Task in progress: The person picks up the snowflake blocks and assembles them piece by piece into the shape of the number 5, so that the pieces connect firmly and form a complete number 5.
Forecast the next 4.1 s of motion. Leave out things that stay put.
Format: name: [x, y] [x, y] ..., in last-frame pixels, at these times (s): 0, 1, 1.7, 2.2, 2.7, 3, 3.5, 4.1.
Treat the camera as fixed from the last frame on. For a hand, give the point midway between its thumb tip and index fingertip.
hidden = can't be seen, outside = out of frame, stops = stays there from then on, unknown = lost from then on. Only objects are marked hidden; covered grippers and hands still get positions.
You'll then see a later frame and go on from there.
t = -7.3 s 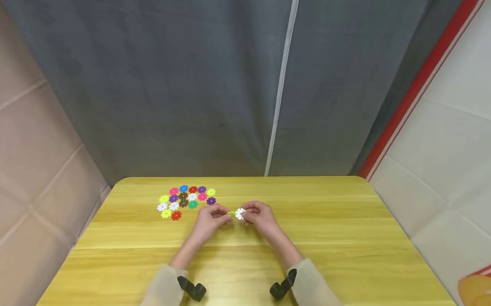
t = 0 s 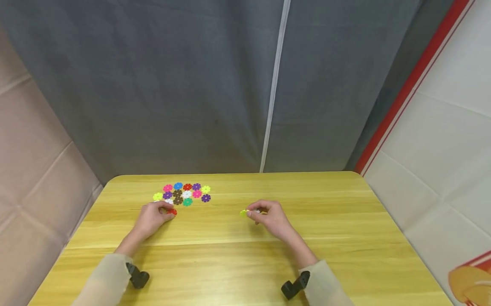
red snowflake block: [173, 212] [175, 215] [173, 215] [173, 216] [174, 217] [175, 217] [175, 217] [183, 217]
left hand: [171, 213] [173, 216] [174, 217] [173, 218] [173, 221] [173, 222] [173, 221] [182, 216]

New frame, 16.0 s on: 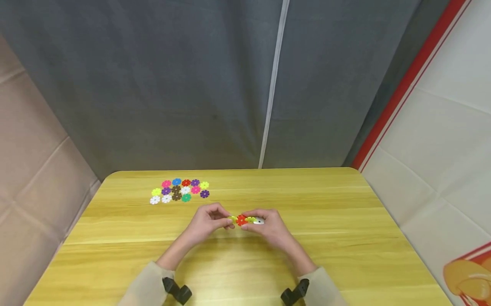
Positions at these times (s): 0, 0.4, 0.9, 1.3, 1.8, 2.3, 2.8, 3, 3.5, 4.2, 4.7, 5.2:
red snowflake block: [242, 220] [243, 220] [243, 220] [245, 219] [251, 220] [250, 219] [248, 218] [247, 218] [249, 220] [250, 226] [254, 226] [254, 225]
yellow snowflake block: [233, 219] [236, 219] [237, 219] [238, 218] [244, 219] [241, 217] [239, 217] [239, 216] [240, 221] [242, 220] [246, 219] [247, 218]
left hand: [231, 221] [234, 222] [235, 221] [237, 221] [242, 222] [239, 220] [235, 221] [235, 221] [237, 224] [212, 215] [160, 201] [151, 198]

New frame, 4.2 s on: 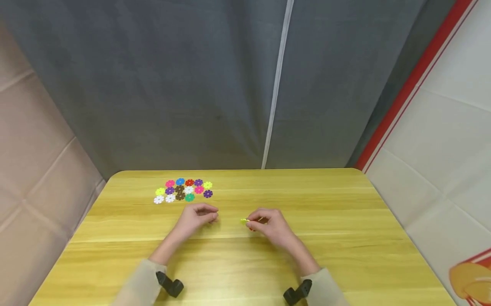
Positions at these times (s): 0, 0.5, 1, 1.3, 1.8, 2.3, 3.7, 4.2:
white snowflake block: [159, 200] [159, 200] [159, 200] [159, 199] [158, 202] [166, 209] [226, 220] [229, 221]
left hand: [215, 215] [164, 200] [155, 198] [156, 199] [157, 203] [164, 208] [227, 219] [230, 220]

